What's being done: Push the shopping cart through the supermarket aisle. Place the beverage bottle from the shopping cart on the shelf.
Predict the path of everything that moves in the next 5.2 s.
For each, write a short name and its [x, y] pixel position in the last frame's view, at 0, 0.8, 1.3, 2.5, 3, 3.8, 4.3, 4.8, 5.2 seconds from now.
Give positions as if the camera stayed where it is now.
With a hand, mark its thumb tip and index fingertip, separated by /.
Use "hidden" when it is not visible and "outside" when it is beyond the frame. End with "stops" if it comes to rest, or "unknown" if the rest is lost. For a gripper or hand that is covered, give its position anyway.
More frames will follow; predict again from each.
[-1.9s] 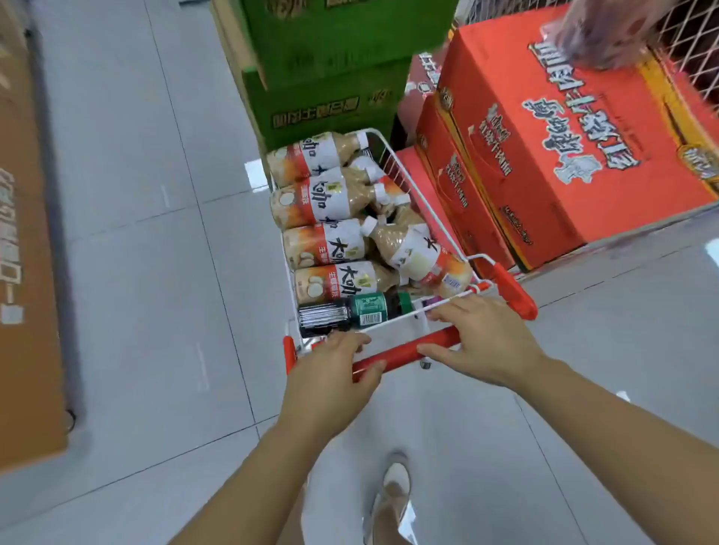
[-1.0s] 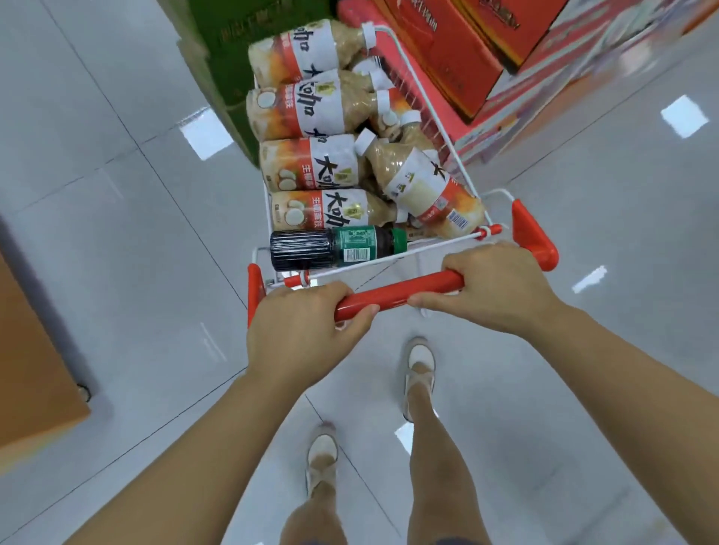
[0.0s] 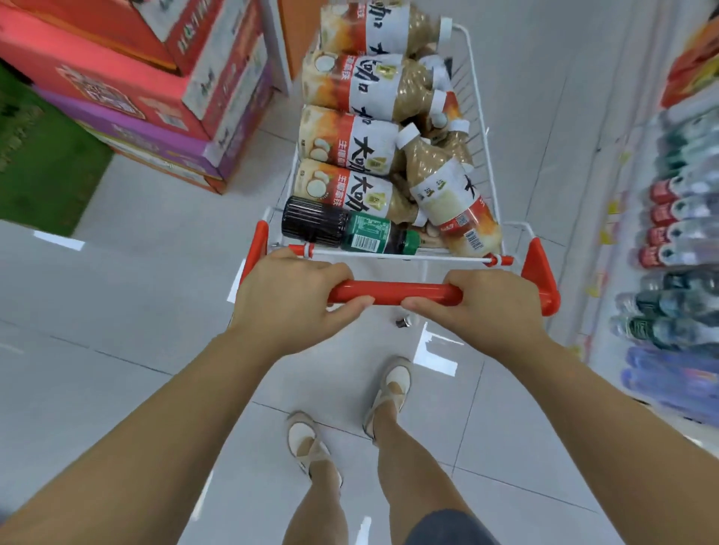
white wire shopping cart with red handle: [393, 191] [592, 65] [673, 7] outside outside outside stops
coconut latte bottle with white cap: [448, 193] outside outside outside outside outside outside outside outside
coconut latte bottle with white cap: [371, 88] outside outside outside outside outside outside outside outside
coconut latte bottle with white cap: [357, 143] outside outside outside outside outside stops
coconut latte bottle with white cap: [354, 191] [569, 46] outside outside outside outside stops
dark Starbucks coffee bottle with green cap: [349, 229] [557, 74] [644, 8] outside outside outside stops
coconut latte bottle with white cap: [456, 148] [681, 31] outside outside outside outside outside outside hidden
coconut latte bottle with white cap: [380, 28] outside outside outside outside outside stops
coconut latte bottle with white cap: [442, 92] outside outside outside outside outside outside hidden hidden
left hand: [371, 289]/[344, 284] [603, 82]/[556, 96] outside/[657, 17] outside outside outside outside outside outside
right hand: [407, 304]/[456, 312] [635, 96]/[656, 142] outside outside outside outside outside outside outside

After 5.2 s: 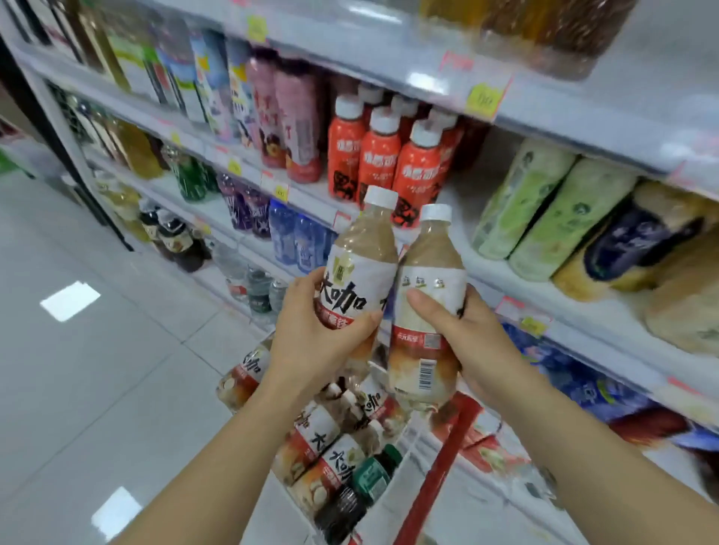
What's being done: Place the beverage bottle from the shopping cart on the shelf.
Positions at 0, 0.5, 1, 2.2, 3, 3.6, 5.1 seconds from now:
coconut latte bottle with white cap: [428, 309] outside outside outside outside stops
coconut latte bottle with white cap: [355, 287] outside outside outside outside outside hidden
left hand: [389, 310]/[348, 267] outside outside outside outside outside [324, 351]/[335, 344]
right hand: [404, 294]/[412, 274] outside outside outside outside outside [397, 370]/[393, 360]

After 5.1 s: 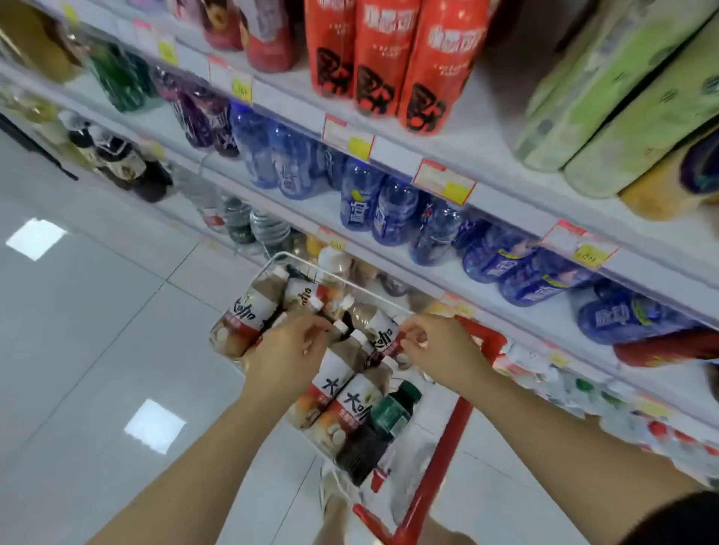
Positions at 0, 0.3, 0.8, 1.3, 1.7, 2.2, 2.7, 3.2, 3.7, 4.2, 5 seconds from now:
coconut latte bottle with white cap: [330, 376] [327, 377] [319, 379] [299, 376] [287, 374] [317, 311] hidden hidden outside outside outside
coconut latte bottle with white cap: [353, 407] [353, 407] [340, 407] [329, 397] [320, 386] [379, 332] hidden hidden outside outside outside
left hand: [320, 330]/[331, 319] [318, 395]/[306, 361] [325, 403]/[300, 363] [311, 401]/[287, 367] [305, 397]/[275, 367] [344, 349]/[301, 296] unknown
right hand: [403, 339]/[397, 327] [369, 379]/[376, 356] [357, 363]/[364, 345] [321, 397]/[352, 332] [297, 412]/[335, 352] [358, 357]/[412, 273] unknown

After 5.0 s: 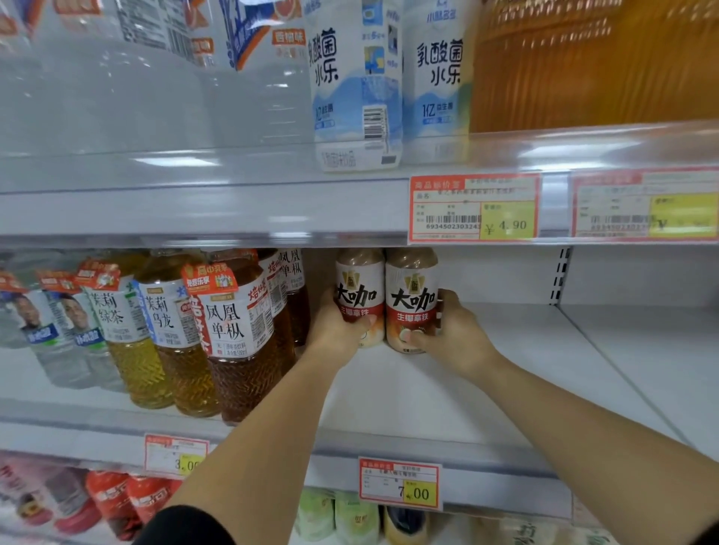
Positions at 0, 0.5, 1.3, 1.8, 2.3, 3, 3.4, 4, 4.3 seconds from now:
dark Starbucks coffee bottle with green cap: outside outside outside outside outside outside outside outside [685, 528]
coconut latte bottle with white cap: outside outside outside outside outside outside outside outside [456, 433]
left hand: [372, 315]/[344, 289] [378, 307]/[344, 287] outside outside outside outside outside outside [489, 506]/[435, 393]
right hand: [403, 332]/[427, 294] [400, 322]/[425, 290] outside outside outside outside outside outside/[432, 527] [564, 493]/[677, 397]

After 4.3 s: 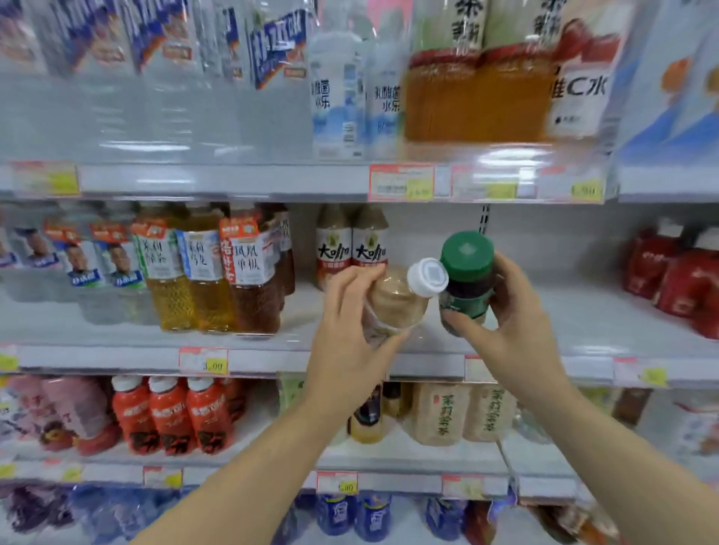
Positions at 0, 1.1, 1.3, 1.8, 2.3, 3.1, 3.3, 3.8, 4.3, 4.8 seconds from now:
dark Starbucks coffee bottle with green cap: [466, 287] [476, 260] [473, 260] [477, 260] [489, 254] hidden hidden hidden hidden hidden
coconut latte bottle with white cap: [395, 303] [363, 266] [331, 263] [331, 255] [330, 261] stops
left hand: [409, 325]/[383, 265] [379, 281]/[350, 263] [347, 279]/[314, 254] [357, 277]/[327, 241] [401, 297]/[403, 289] outside outside outside outside outside
right hand: [442, 313]/[473, 250] [454, 300]/[469, 263] [454, 299]/[468, 266] [461, 296]/[472, 268] [474, 290]/[486, 266] outside outside outside outside outside/[208, 534]

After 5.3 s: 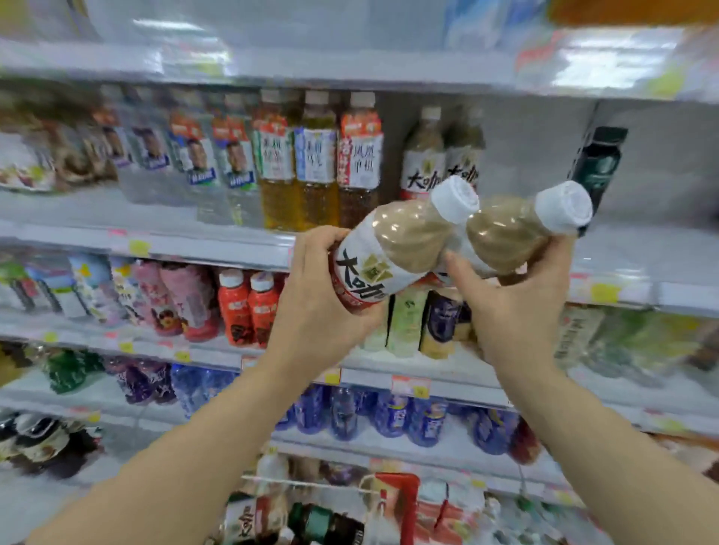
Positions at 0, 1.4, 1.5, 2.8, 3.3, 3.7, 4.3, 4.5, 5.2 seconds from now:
coconut latte bottle with white cap: [388, 253] [427, 169] [443, 165] [431, 183] [436, 179] [441, 175] hidden hidden hidden
coconut latte bottle with white cap: [506, 234] [469, 173] [471, 175] [475, 176] [483, 158] [483, 158] hidden hidden hidden
left hand: [378, 301]/[348, 241] [438, 216]/[417, 161] [455, 212]/[431, 160] [452, 197]/[418, 163] [446, 211]/[429, 155] [461, 206]/[427, 153] [212, 532]/[222, 511] outside outside
right hand: [445, 254]/[509, 217] [457, 205]/[477, 175] [464, 196]/[496, 163] [469, 202]/[484, 176] [458, 209]/[461, 171] [456, 216]/[460, 175] [290, 498]/[282, 482] [277, 541]/[280, 515] [255, 530]/[246, 488]

